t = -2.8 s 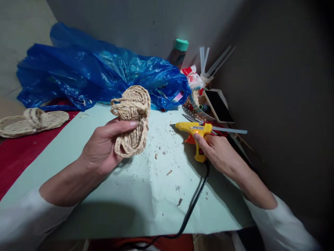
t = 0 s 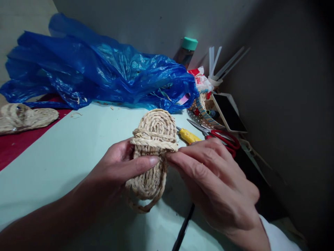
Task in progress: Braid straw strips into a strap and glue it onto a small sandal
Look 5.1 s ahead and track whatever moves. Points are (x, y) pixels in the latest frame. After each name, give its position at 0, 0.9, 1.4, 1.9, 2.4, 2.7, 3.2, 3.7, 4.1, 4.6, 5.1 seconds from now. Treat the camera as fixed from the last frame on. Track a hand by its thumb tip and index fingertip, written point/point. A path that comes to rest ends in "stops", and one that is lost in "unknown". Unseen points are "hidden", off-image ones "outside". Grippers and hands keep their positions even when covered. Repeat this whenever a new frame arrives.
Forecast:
small woven straw sandal with heel loop: (153, 155) (147, 151) (151, 154) (153, 156) (155, 157) (134, 136) (121, 123) (124, 126) (114, 123) (105, 130) hidden
red-handled scissors: (216, 135) (216, 135) (216, 135) (216, 135) (216, 135) (216, 135) (216, 135) (215, 135) (214, 132) (190, 168) (184, 170)
small silver bead: (167, 157) (164, 153) (165, 154) (168, 157) (166, 154) (147, 133) hidden hidden hidden (113, 115) (107, 146)
left hand: (164, 156)/(166, 136) (159, 149)/(162, 138) (162, 154)/(162, 140) (161, 159)/(156, 138) (163, 160)/(159, 147) (142, 142)/(142, 125) (131, 125)/(128, 100) (131, 131)/(128, 109) (124, 125)/(119, 107) (115, 130)/(114, 113) unknown
right hand: (181, 166)/(167, 158) (197, 164)/(187, 146) (172, 160)/(169, 160) (181, 165)/(174, 169) (186, 174)/(184, 187) (185, 163)/(187, 175) (204, 193)/(181, 185) (229, 140)/(221, 139) (218, 139)/(218, 130) (201, 186)/(193, 153) (195, 191)/(196, 153)

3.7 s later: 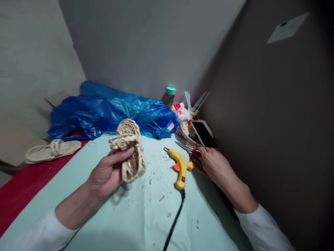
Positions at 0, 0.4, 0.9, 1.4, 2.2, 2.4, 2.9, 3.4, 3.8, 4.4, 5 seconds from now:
small woven straw sandal with heel loop: (130, 150) (126, 149) (124, 153) (126, 162) (135, 169) (136, 172) (138, 177) (139, 180) (139, 181) (141, 177) (141, 165)
red-handled scissors: (194, 153) (193, 150) (165, 170) (163, 172) (167, 177) (168, 177) (168, 178) (167, 180) (167, 181) (169, 179) (191, 158)
small silver bead: hidden hidden (128, 146) (128, 158) (135, 164) hidden hidden hidden hidden (139, 168) hidden
left hand: (134, 153)/(133, 141) (131, 149)/(129, 141) (130, 152)/(127, 144) (128, 160)/(128, 154) (134, 165)/(137, 161) (140, 168)/(144, 163) (143, 173)/(145, 170) (143, 177)/(143, 171) (143, 177)/(143, 173) (146, 175)/(147, 168) (146, 163)/(145, 152)
right hand: (203, 155)/(199, 155) (196, 155)/(196, 148) (171, 180)/(164, 160) (169, 184)/(165, 161) (167, 184)/(165, 164) (172, 180)/(166, 162) (173, 183)/(166, 165) (171, 184)/(164, 168) (173, 187)/(166, 169) (173, 180)/(167, 172) (194, 155)/(193, 147)

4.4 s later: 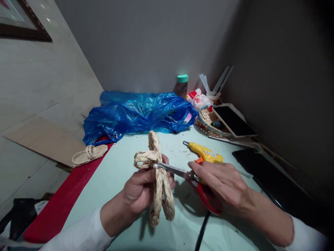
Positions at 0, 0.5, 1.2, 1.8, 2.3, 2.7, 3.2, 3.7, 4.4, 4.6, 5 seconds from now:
small woven straw sandal with heel loop: (158, 176) (160, 163) (169, 166) (166, 170) (166, 171) (167, 173) (167, 172) (163, 156) (175, 154) (182, 154) (189, 182)
red-handled scissors: (192, 177) (219, 150) (227, 141) stops
small silver bead: (156, 166) hidden hidden hidden (176, 168) hidden hidden hidden hidden hidden hidden
left hand: (163, 174)/(165, 165) (164, 160)/(162, 148) (163, 161)/(171, 150) (173, 166)/(171, 155) (175, 165)/(173, 156) (176, 168)/(175, 157) (175, 167)/(174, 158) (152, 151)/(158, 137) (159, 158)/(164, 138) (150, 152)/(162, 135) (170, 162)/(181, 161)
right hand: (198, 178)/(188, 169) (222, 146)/(220, 137) (216, 147)/(205, 140) (195, 178)/(179, 165) (196, 179)/(180, 167) (195, 174)/(177, 168) (193, 177)/(177, 168) (202, 164)/(200, 166) (201, 163)/(192, 149) (210, 153)/(201, 144) (207, 155)/(198, 152)

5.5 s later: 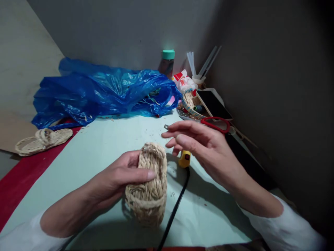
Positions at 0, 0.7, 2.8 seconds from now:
small woven straw sandal with heel loop: (149, 183) (120, 144) (108, 147)
left hand: (160, 173)/(165, 164) (122, 137)/(121, 130) (112, 135)/(127, 118)
right hand: (176, 137)/(170, 131) (193, 135)/(197, 137) unknown

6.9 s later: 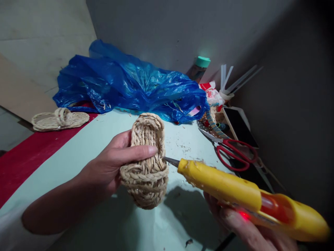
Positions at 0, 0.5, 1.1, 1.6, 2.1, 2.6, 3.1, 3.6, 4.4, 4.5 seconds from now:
small woven straw sandal with heel loop: hidden hidden (142, 151) (140, 153) (147, 157) (147, 160) (152, 165) (155, 165) (158, 163) (158, 164)
yellow hot glue gun: hidden hidden (261, 174) (223, 163) (209, 158) stops

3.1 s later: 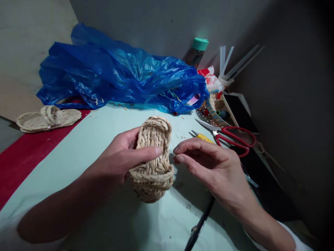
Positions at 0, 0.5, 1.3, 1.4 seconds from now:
small silver bead: (174, 154) (172, 160) (173, 163) (172, 163)
left hand: (169, 148)/(165, 143) (165, 156)/(166, 145) (170, 151)/(167, 140) (170, 153)/(166, 142)
right hand: (177, 158)/(178, 157) (175, 162)/(178, 164) (177, 164)/(179, 165) (175, 166)/(179, 167)

